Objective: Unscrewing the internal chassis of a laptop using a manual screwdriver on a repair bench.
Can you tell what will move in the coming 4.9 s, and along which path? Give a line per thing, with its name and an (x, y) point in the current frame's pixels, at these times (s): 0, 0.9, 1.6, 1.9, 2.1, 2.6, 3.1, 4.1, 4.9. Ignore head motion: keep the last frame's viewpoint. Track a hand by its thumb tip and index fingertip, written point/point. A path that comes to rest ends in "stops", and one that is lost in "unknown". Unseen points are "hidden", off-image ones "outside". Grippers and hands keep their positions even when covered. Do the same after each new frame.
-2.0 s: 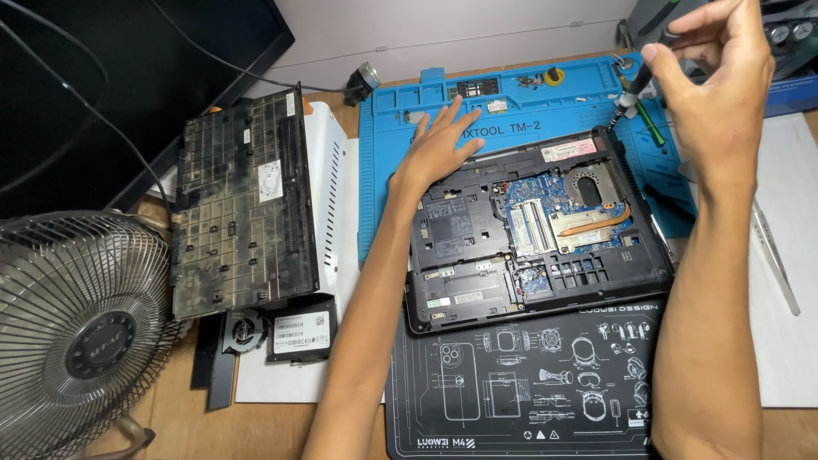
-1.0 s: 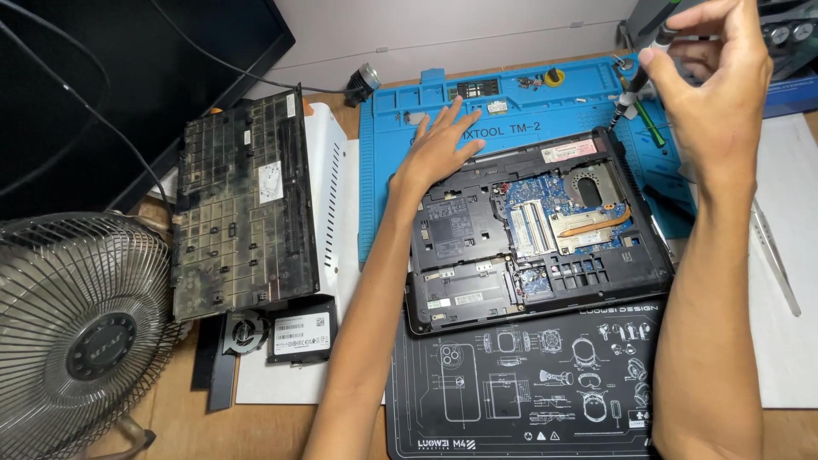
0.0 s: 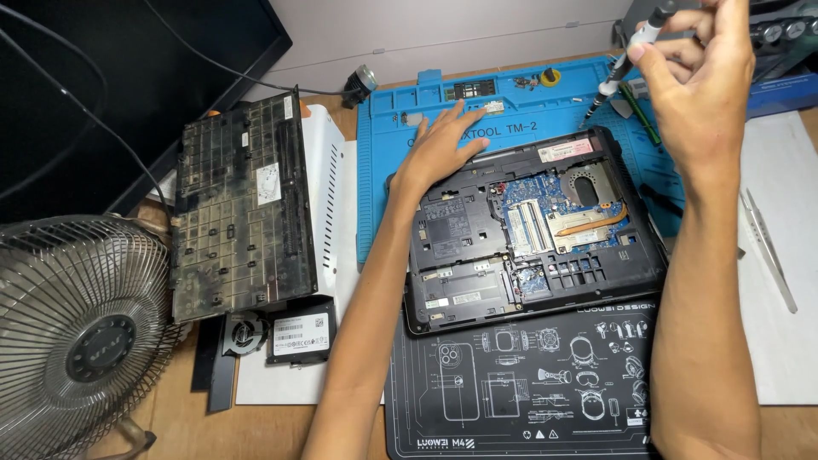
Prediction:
black and silver precision screwdriver: (625, 65) (537, 84) (561, 72) (575, 65) (578, 65) (603, 66) (660, 75) (639, 82) (640, 80)
left hand: (487, 141)/(485, 108) (499, 128)/(501, 127) (447, 118)/(468, 96) (440, 144)/(475, 102) (441, 146)/(474, 96) (442, 146)/(472, 109) (444, 145)/(473, 111) (443, 145)/(472, 110) (361, 46)/outside
right hand: (638, 43)/outside (540, 79)/(563, 57) (560, 66)/(588, 46) (575, 59)/(606, 38) (578, 58)/(610, 37) (604, 56)/(636, 31) (676, 51)/(695, 33) (637, 62)/(673, 49) (636, 70)/(659, 54)

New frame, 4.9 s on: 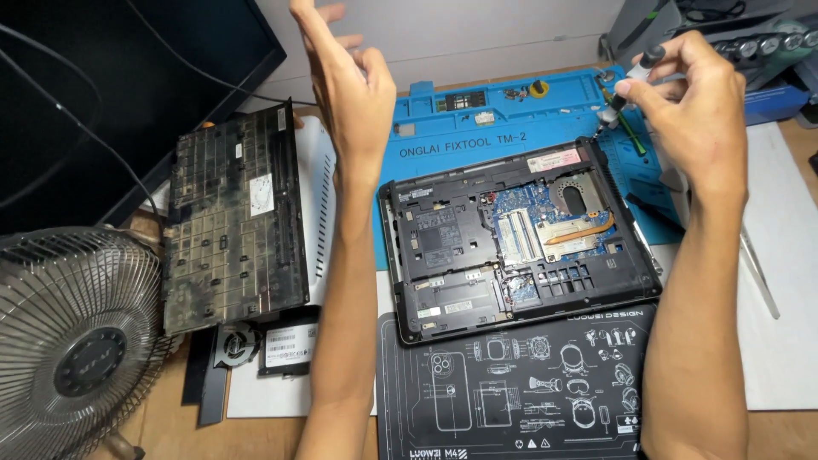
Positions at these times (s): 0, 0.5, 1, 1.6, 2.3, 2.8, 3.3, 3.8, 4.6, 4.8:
black and silver precision screwdriver: (624, 93) (620, 94) (620, 94) (618, 95) (620, 98) (490, 122) (398, 134) (367, 127) (366, 136) (366, 135)
left hand: (352, 60)/outside (344, 64)/outside (345, 63)/outside (339, 68)/outside (402, 147)/(427, 153) (436, 183)/(433, 147) (410, 148)/(407, 132) (376, 148)/(373, 130) (388, 151)/(367, 139) (390, 150)/(364, 145)
right hand: (619, 83)/(641, 69) (618, 85)/(635, 68) (614, 87)/(633, 70) (612, 87)/(634, 74) (618, 91)/(631, 70) (484, 122)/(501, 97) (428, 152)/(438, 109) (453, 130)/(459, 108) (454, 136)/(458, 117) (451, 138)/(454, 123)

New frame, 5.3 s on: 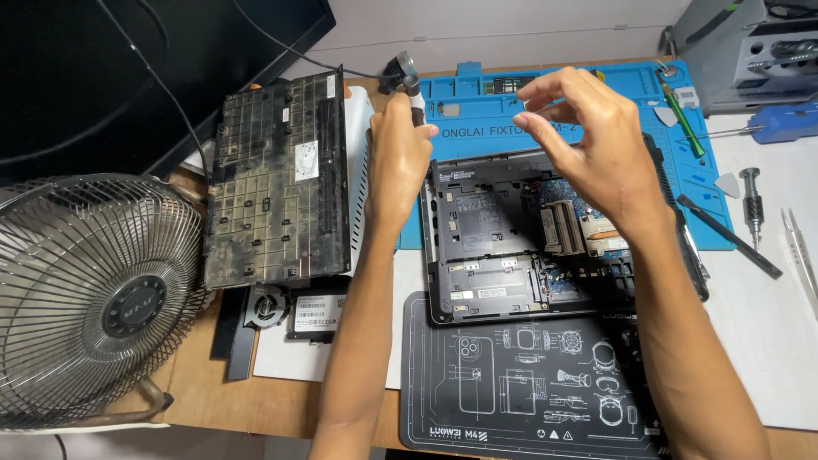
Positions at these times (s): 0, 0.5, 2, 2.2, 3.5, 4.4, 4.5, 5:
left hand: (425, 132)/(414, 129) (411, 132)/(419, 124) (423, 112)/(411, 140) (444, 98)/(411, 136) (440, 112)/(405, 124) (428, 120)/(429, 124) (427, 118)/(426, 127) (431, 122)/(430, 120)
right hand: (518, 116)/(523, 104) (525, 115)/(528, 101) (401, 97)/(403, 91) (402, 93)/(413, 88) (399, 107)/(423, 102) (411, 102)/(430, 100) stops

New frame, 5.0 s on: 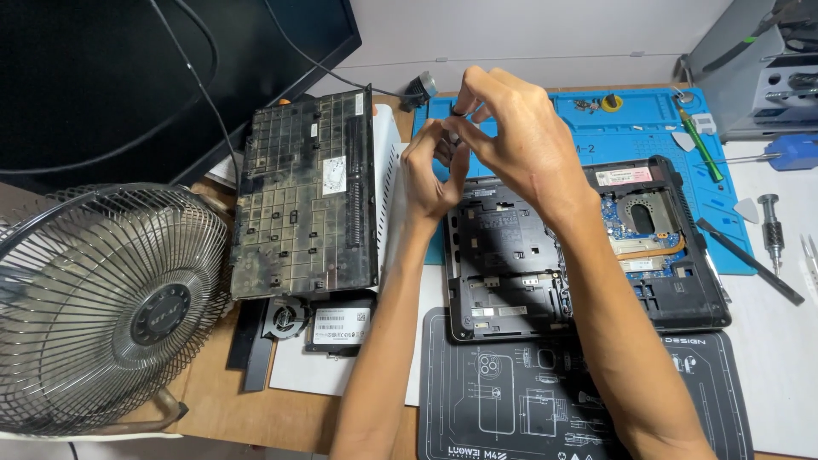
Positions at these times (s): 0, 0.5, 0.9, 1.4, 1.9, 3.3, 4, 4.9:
left hand: (464, 143)/(461, 140) (461, 144)/(450, 152) (463, 142)/(443, 155) (459, 144)/(452, 152) (462, 143)/(452, 144) (456, 144)/(452, 148) (459, 140)/(444, 155) (464, 143)/(457, 150)

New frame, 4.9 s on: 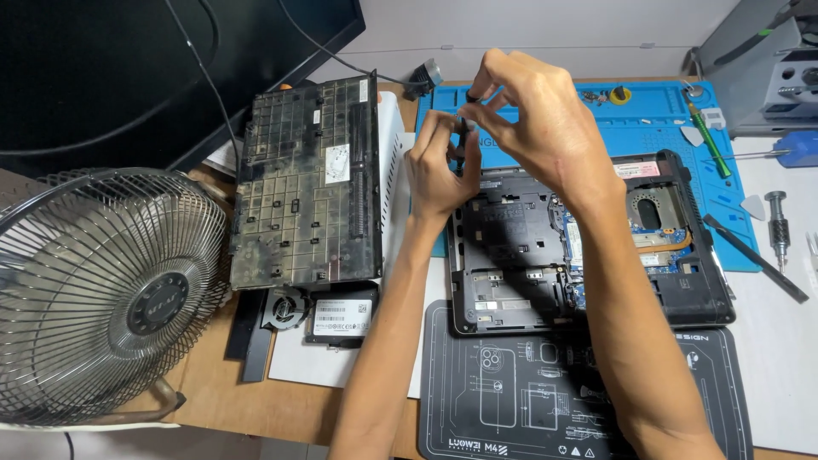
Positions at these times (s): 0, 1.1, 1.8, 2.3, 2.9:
left hand: (473, 131)/(465, 139) (475, 129)/(454, 144) (468, 131)/(466, 130) (473, 130)/(458, 142) (444, 127)/(459, 151)

